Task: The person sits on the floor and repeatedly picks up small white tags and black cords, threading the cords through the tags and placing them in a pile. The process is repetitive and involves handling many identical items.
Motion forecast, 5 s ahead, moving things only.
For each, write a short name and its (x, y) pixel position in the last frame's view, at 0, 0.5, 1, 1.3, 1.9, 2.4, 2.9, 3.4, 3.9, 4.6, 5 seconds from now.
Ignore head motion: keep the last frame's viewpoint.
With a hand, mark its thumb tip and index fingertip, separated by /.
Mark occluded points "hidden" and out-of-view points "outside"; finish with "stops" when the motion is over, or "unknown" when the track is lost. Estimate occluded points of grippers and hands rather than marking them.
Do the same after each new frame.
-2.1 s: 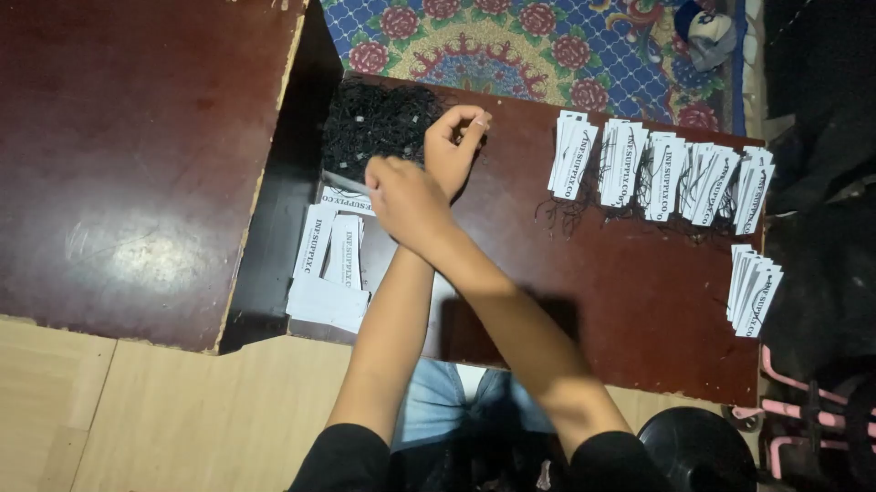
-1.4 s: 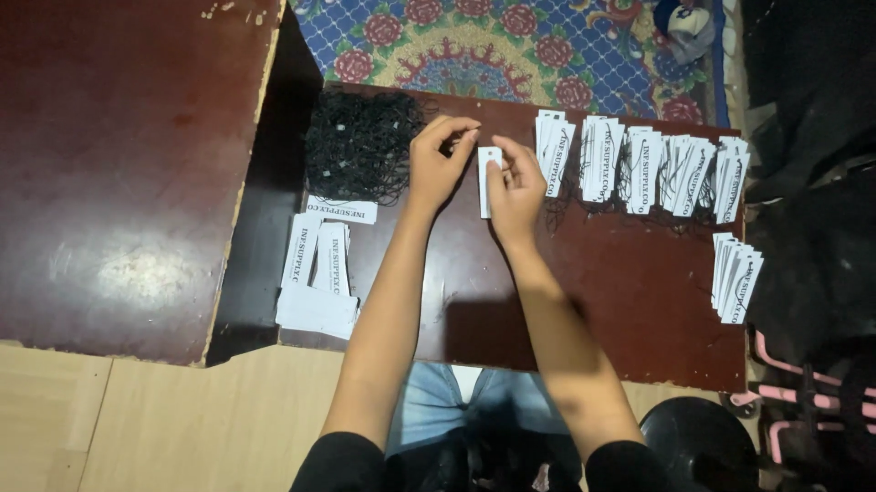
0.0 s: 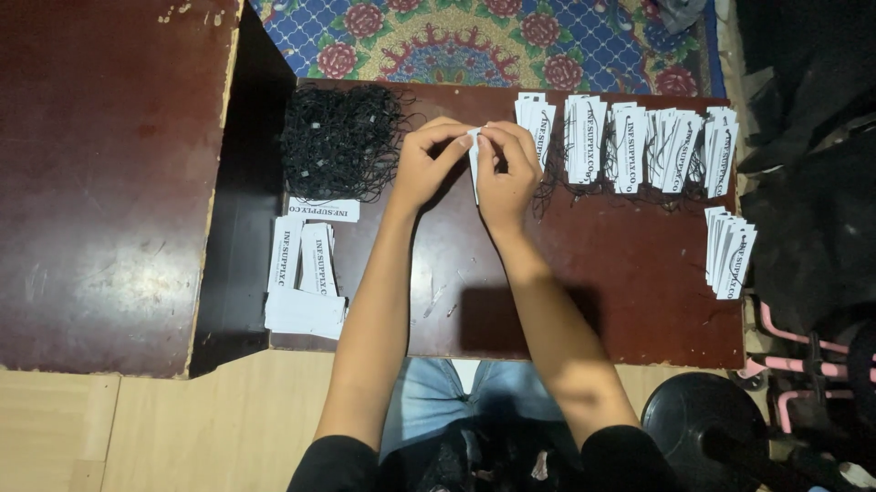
white printed tag: (475, 165) (434, 118) (383, 107) (390, 113) (448, 134) (467, 119) (658, 217) (765, 267) (753, 264) (738, 257) (733, 265)
thin black cord: hidden (452, 156) (434, 149) (440, 144) hidden hidden (595, 256) hidden hidden hidden hidden
left hand: (473, 137)/(481, 132) (414, 101)/(419, 96) (346, 104)/(345, 93) (355, 98)/(350, 91) (437, 110)/(433, 104) (412, 109)/(429, 97) (436, 108)/(442, 99) (434, 108)/(442, 102) (432, 106)/(442, 103) stops
right hand: (485, 134)/(484, 131) (469, 157)/(469, 167) (476, 165)/(479, 170) (484, 161)/(486, 166) (439, 160)/(454, 148) (459, 145)/(471, 141) (628, 236)/(641, 238) (749, 290)/(788, 270) (738, 283)/(774, 267) (703, 282)/(741, 270) (701, 295)/(738, 282)

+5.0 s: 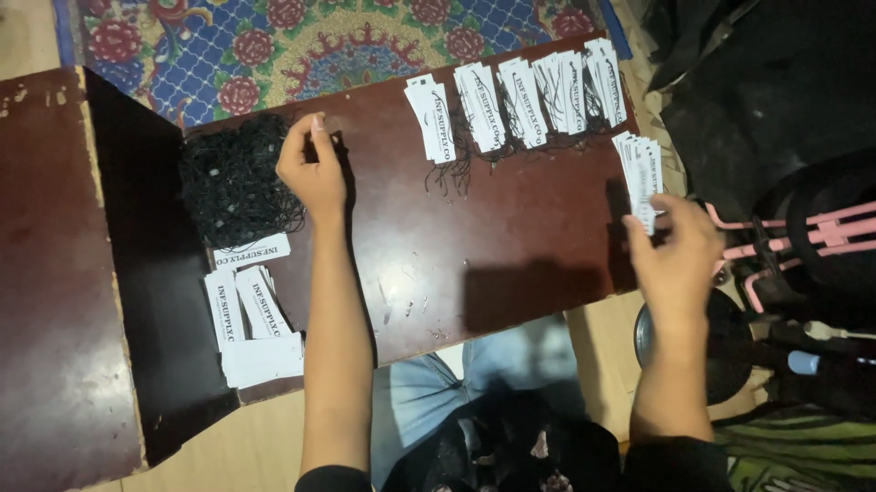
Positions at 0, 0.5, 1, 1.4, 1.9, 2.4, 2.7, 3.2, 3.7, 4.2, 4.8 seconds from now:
white printed tag: (643, 186) (598, 177) stops
thin black cord: hidden hidden hidden (328, 183) (358, 155) (352, 150) (342, 150) (356, 150) (344, 147) (332, 165) (359, 149)
left hand: (313, 118)/(324, 114) (310, 117)/(322, 114) (275, 129)/(287, 123) (248, 137)/(267, 134) (351, 136)/(343, 174) (345, 134)/(339, 125) (309, 129)/(299, 110) (353, 135)/(350, 166) (334, 135)/(340, 138) (279, 127)/(287, 133) (354, 133)/(357, 183)
right hand: (627, 221)/(653, 200) (591, 197)/(609, 179) (479, 201)/(488, 180) (341, 189)/(343, 178) (368, 159)/(364, 154) (361, 159)/(358, 145) (371, 155)/(354, 155) (365, 153)/(358, 145) (357, 161)/(352, 157) (361, 168)/(351, 149) (375, 148)/(366, 143)

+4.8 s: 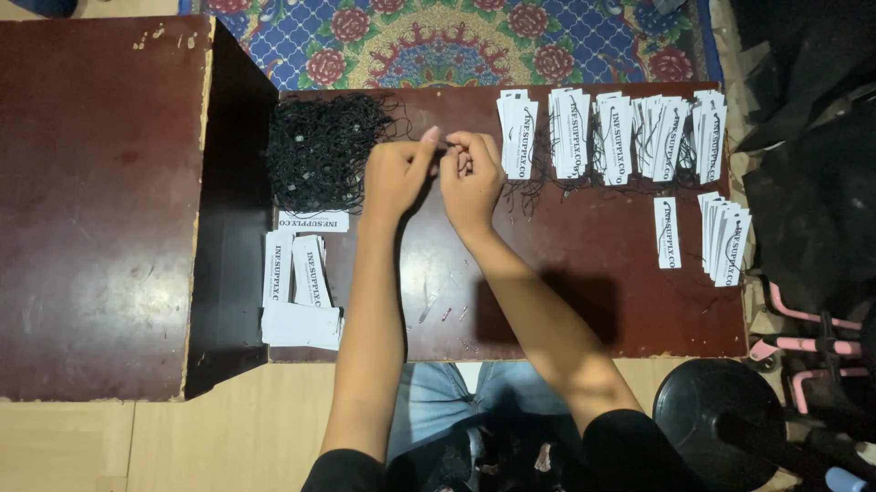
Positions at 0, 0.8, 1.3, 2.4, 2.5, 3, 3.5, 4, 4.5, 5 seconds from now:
white printed tag: (313, 220) (313, 220) (313, 220) (312, 217) (312, 219) (310, 200) (407, 158) (439, 162) (444, 160) (447, 163)
thin black cord: (442, 146) (389, 166) (383, 166) (435, 194) stops
left hand: (443, 130)/(430, 178) (364, 109)/(368, 98) (364, 109)/(366, 99) (429, 120)/(430, 115) (426, 119)/(429, 115) (428, 119)/(430, 119) (429, 117)/(428, 111) (438, 128)/(442, 119) (443, 130)/(446, 122) (441, 132)/(451, 128)
right hand: (457, 149)/(451, 142) (409, 200)/(409, 212) (416, 217)/(420, 220) (337, 222)/(347, 219) (335, 214)/(349, 223) (343, 196)/(348, 207) (445, 130)/(436, 124) (448, 133)/(456, 119) (446, 133)/(448, 116) (454, 131)/(448, 128)

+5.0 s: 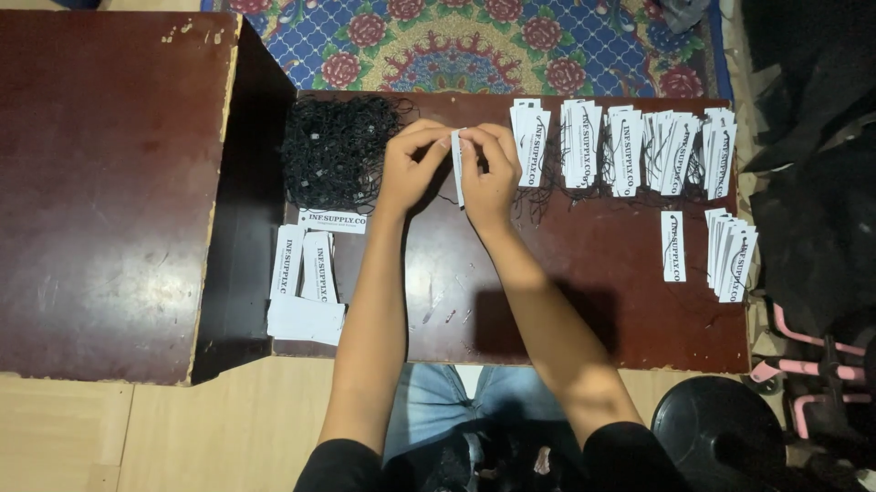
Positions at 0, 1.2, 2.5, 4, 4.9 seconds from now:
white printed tag: (458, 167) (415, 129) (626, 226) (671, 253) (671, 253)
thin black cord: (445, 198) (421, 164) hidden hidden (674, 251)
left hand: (454, 137)/(464, 133) (390, 107)/(393, 102) (394, 105)/(414, 111) (382, 103)/(400, 108) (442, 123)/(449, 142)
right hand: (467, 137)/(461, 133) (425, 171)/(433, 170) (607, 258)/(626, 261) (618, 234)/(635, 242) (460, 131)/(463, 136)

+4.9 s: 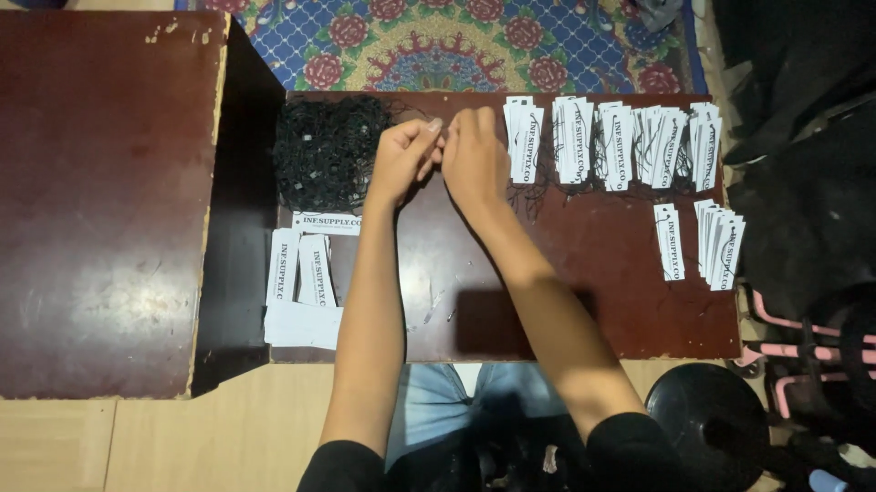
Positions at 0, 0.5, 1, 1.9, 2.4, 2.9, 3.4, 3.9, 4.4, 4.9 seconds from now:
white printed tag: (327, 223) (327, 223) (327, 223) (327, 223) (327, 223) (316, 222) (314, 224) (312, 219) (309, 206) hidden
thin black cord: (442, 134) (428, 159) (416, 179) hidden hidden hidden hidden hidden hidden hidden
left hand: (437, 122)/(444, 141) (426, 124)/(434, 124) (410, 118)/(417, 114) (438, 130)/(443, 130) (448, 134)/(452, 134) (448, 131)/(452, 132) (446, 133)/(449, 134) (441, 131)/(445, 132) stops
right hand: (455, 130)/(458, 135) (428, 191)/(431, 193) (421, 235)/(433, 239) (351, 224)/(349, 227) (356, 217)/(354, 220) (345, 225)/(340, 227) (344, 221)/(345, 233) (342, 216)/(348, 232) (339, 208)/(339, 217) (329, 201)/(332, 207)

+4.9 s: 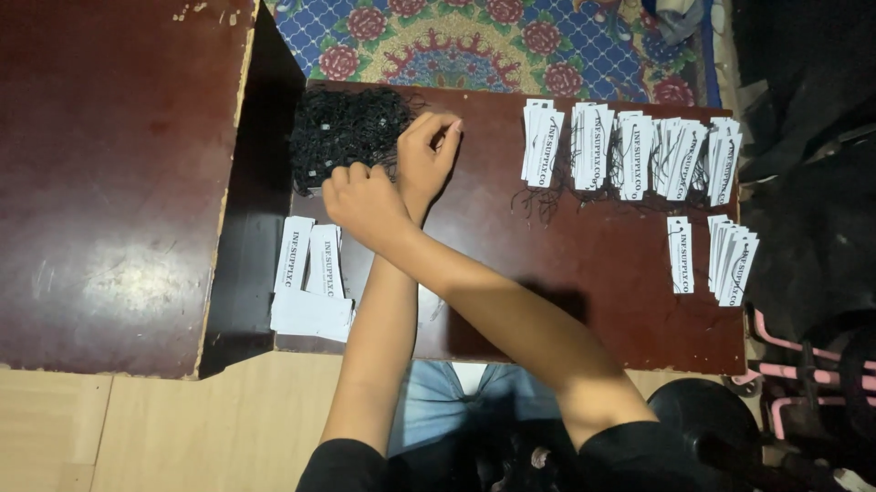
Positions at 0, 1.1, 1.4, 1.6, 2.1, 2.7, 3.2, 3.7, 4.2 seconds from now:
white printed tag: hidden hidden (314, 180) (384, 139) (490, 127) (471, 132) (472, 141) (476, 167) (458, 131)
thin black cord: hidden hidden hidden hidden hidden hidden hidden (485, 136) (449, 151)
left hand: (458, 123)/(462, 126) (457, 120)/(460, 123) (454, 116)/(458, 119) (446, 109)/(454, 114) (467, 119)/(469, 114) (467, 127)/(471, 121) (473, 130)/(477, 122) (477, 136)/(486, 139) (446, 115)/(451, 119)
right hand: (344, 189)/(347, 195) (336, 188)/(336, 191) (344, 192)/(331, 183) (418, 148)/(392, 133) (499, 144)/(486, 113) (473, 148)/(469, 118) (477, 143)/(474, 127) (492, 140)/(490, 143) (450, 179)/(453, 191)

